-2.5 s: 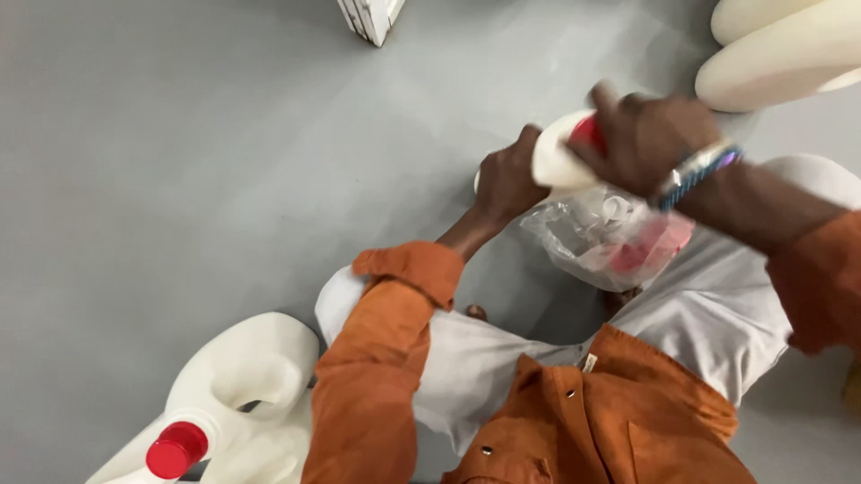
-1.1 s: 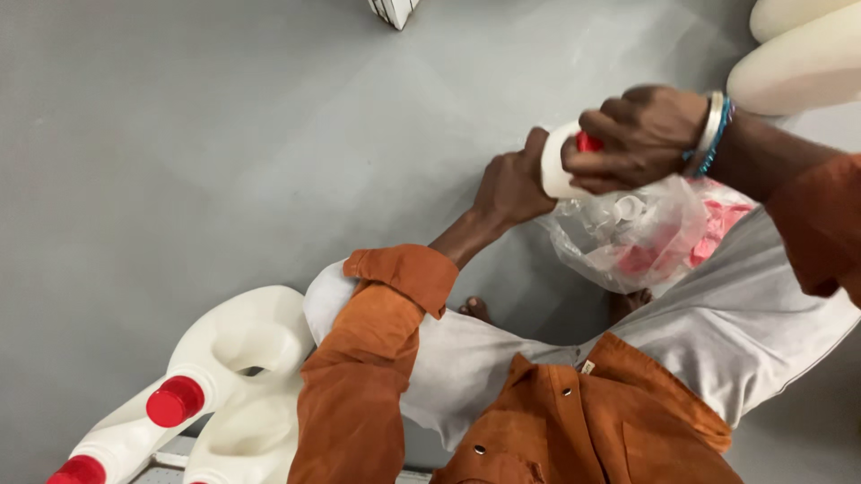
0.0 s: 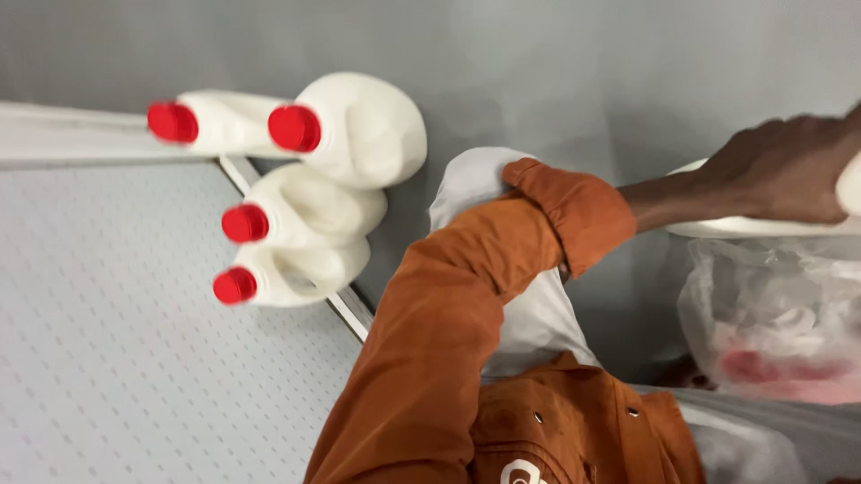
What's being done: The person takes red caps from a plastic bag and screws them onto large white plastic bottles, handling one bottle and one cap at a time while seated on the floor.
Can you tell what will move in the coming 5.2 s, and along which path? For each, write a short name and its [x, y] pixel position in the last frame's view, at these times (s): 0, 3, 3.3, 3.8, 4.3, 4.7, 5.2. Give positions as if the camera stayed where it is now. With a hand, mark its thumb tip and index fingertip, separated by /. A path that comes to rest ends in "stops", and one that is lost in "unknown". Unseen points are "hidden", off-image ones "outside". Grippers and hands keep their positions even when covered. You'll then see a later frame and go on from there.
large white plastic bottle: [767, 208] [406, 50] stops
large white plastic bottle: hidden outside outside outside [824, 170] [815, 159] [821, 172]
left hand: outside outside outside [839, 230]/[860, 161] [835, 236]/[855, 184] [821, 241]/[832, 188] [820, 247]/[832, 206]
right hand: [821, 265]/[823, 280] outside outside outside outside outside outside

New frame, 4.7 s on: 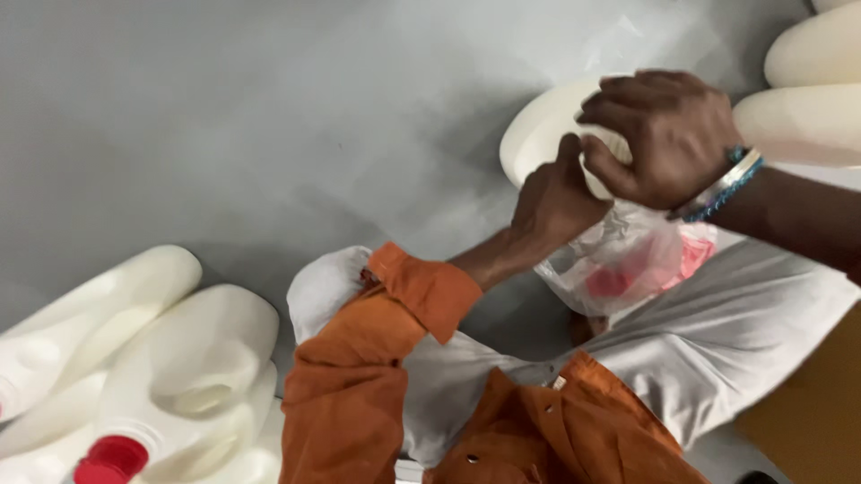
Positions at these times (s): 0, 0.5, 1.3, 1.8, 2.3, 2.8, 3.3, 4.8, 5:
large white plastic bottle: [554, 134] [566, 138] [602, 160] [611, 131] [611, 127] [615, 129] [611, 124] [618, 124] [625, 123]
translucent white plastic neck insert: hidden hidden hidden [679, 139] [648, 124] [649, 123] [651, 124] hidden hidden
red screw cap: hidden hidden hidden hidden hidden [667, 217] [709, 136] [691, 109] [705, 115]
clear plastic bag of red caps: [622, 262] [622, 262] [622, 262] [622, 262] [649, 229] [649, 224] [665, 239] stops
left hand: [605, 192]/[581, 147] [609, 192]/[592, 157] [602, 260]/[603, 216] [616, 185]/[592, 144] [605, 175]/[583, 130] [610, 178]/[587, 131] [614, 177]/[591, 131] [627, 167]/[610, 130] [627, 172]/[612, 130]
right hand: [590, 135]/[596, 111] [588, 134]/[606, 126] [598, 278]/[563, 244] [651, 164]/[654, 155] [655, 221]/[662, 216] [659, 232]/[681, 205] [705, 172]/[739, 88] [693, 154]/[674, 122] [718, 150]/[704, 118]

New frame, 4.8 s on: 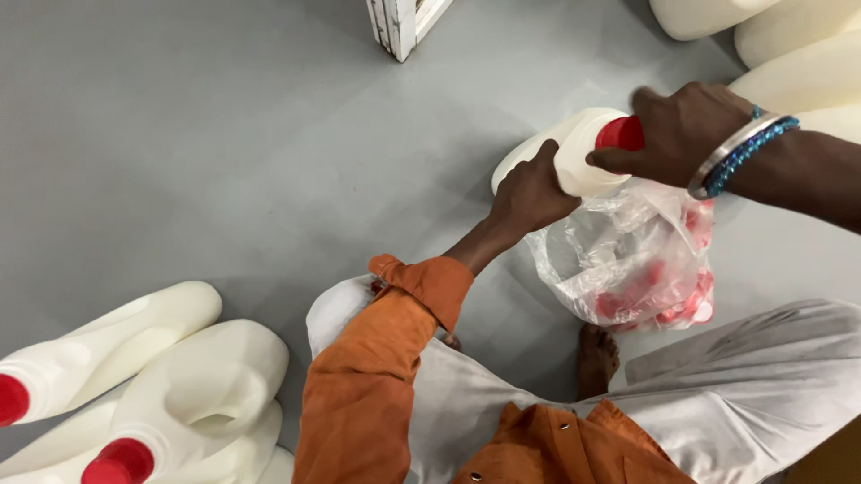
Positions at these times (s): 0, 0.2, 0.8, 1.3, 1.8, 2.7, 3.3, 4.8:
large white plastic bottle: [565, 156] [571, 155] [570, 155] [567, 155] [576, 154] [571, 151] [572, 150] [590, 152]
red screw cap: [620, 137] [631, 141] [626, 143] [631, 143] [632, 142] [633, 144] [621, 139] [659, 144]
left hand: [578, 192]/[559, 161] [579, 196]/[561, 162] [577, 193]/[560, 161] [577, 190]/[558, 160] [580, 192]/[564, 158] [582, 195]/[563, 159] [581, 193]/[565, 161] [579, 189]/[593, 146]
right hand: [628, 174]/[609, 149] [647, 168]/[632, 143] [637, 159]/[613, 127] [645, 173]/[613, 131] [660, 141]/[607, 118] [629, 174]/[623, 132] [632, 144]/[617, 131] [676, 206]/[633, 159]

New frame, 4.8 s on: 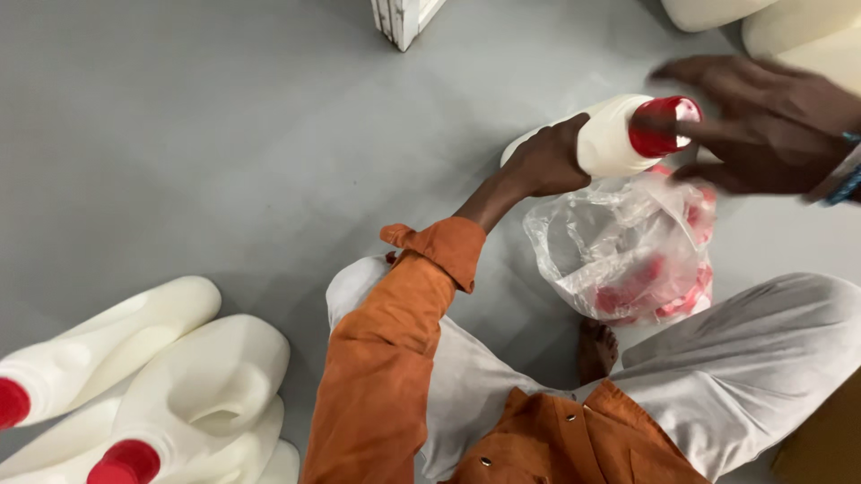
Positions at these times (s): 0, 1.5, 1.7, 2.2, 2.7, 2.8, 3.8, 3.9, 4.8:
large white plastic bottle: [592, 138] [593, 137] [589, 136] [596, 141] [593, 140] [595, 135] [610, 122] [602, 125] [600, 124]
red screw cap: [663, 126] [651, 124] [653, 126] [657, 133] [646, 138] [655, 128] [680, 103] [678, 110] [664, 97]
left hand: [582, 176]/[595, 132] [584, 170]/[591, 129] [584, 170]/[590, 128] [592, 173]/[585, 117] [587, 169]/[591, 113] [589, 168]/[595, 115] [613, 152]/[604, 113] [612, 153]/[603, 118] [610, 152]/[594, 116]
right hand: [679, 189]/[637, 141] [684, 147]/[648, 116] [697, 152]/[630, 123] [669, 153]/[648, 112] [667, 126]/[675, 93] [671, 120]/[672, 93] [694, 134]/[678, 93] [690, 138]/[686, 90] [644, 138]/[659, 111]

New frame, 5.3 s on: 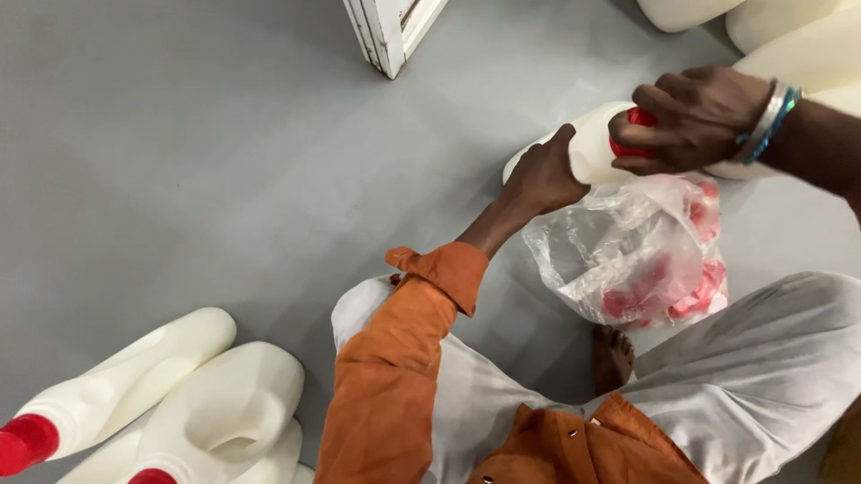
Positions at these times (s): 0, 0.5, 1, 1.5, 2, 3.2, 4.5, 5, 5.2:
large white plastic bottle: [585, 145] [587, 140] [582, 140] [578, 137] [221, 279] [202, 340] stops
red screw cap: [632, 132] [639, 112] [623, 124] [628, 111] [170, 299] [71, 450] stops
large white plastic bottle: [787, 145] [787, 145] [787, 145] [787, 145] [787, 145] [787, 145] [842, 90] outside [771, 130]
clear plastic bag of red caps: [627, 250] [627, 250] [627, 250] [627, 250] [627, 250] [620, 251] [558, 249] [600, 274] [596, 284]
left hand: [585, 182]/[572, 141] [587, 155]/[569, 132] [588, 163]/[571, 132] [576, 164]/[562, 110] [254, 249]/[174, 248] [700, 117]/[707, 72] outside/[837, 121] [704, 180]/[707, 158] [626, 193]/[636, 160]
right hand: [624, 157]/[634, 117] [616, 97]/[650, 101] [605, 143]/[644, 92] [620, 113]/[654, 116] [597, 184]/[606, 190] [570, 276]/[575, 252] [576, 302]/[569, 288] [600, 275]/[594, 262] [583, 267]/[576, 255]

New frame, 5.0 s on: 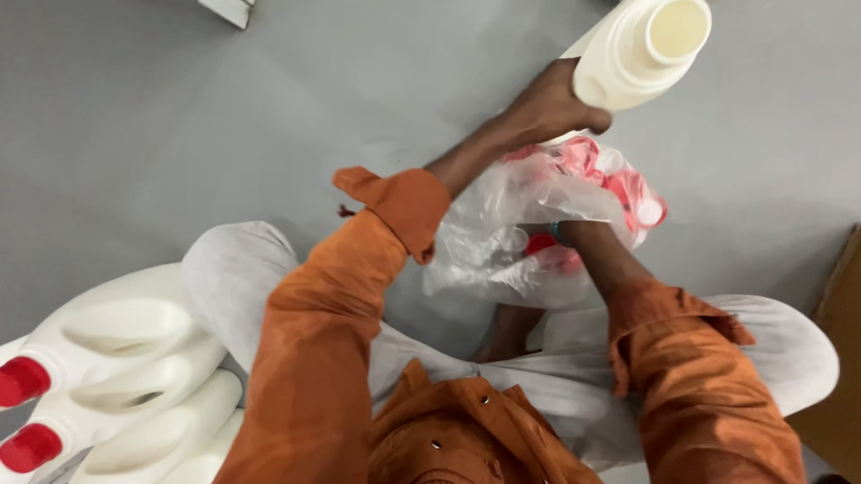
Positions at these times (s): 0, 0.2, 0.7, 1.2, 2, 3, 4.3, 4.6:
large white plastic bottle: [626, 65] [534, 88] [329, 166] [295, 199] [333, 189] [297, 190] [342, 156] [363, 166]
translucent white plastic neck insert: hidden hidden hidden [449, 275] [240, 207] hidden hidden hidden
clear plastic bag of red caps: [545, 222] [541, 233] [544, 241] [456, 272] stops
left hand: [599, 123]/[607, 94] [509, 150]/[522, 109] [321, 228]/[327, 182] [291, 263]/[277, 204] [324, 239]/[311, 170] [306, 228]/[301, 172] [379, 227]/[359, 183] [378, 235]/[354, 184]
right hand: [546, 222]/[542, 208] [526, 216]/[521, 204] [528, 246]/[527, 237] [446, 273]/[456, 259] [215, 215]/[210, 173] [252, 211]/[244, 181] [275, 274]/[216, 261] [287, 264]/[240, 235]

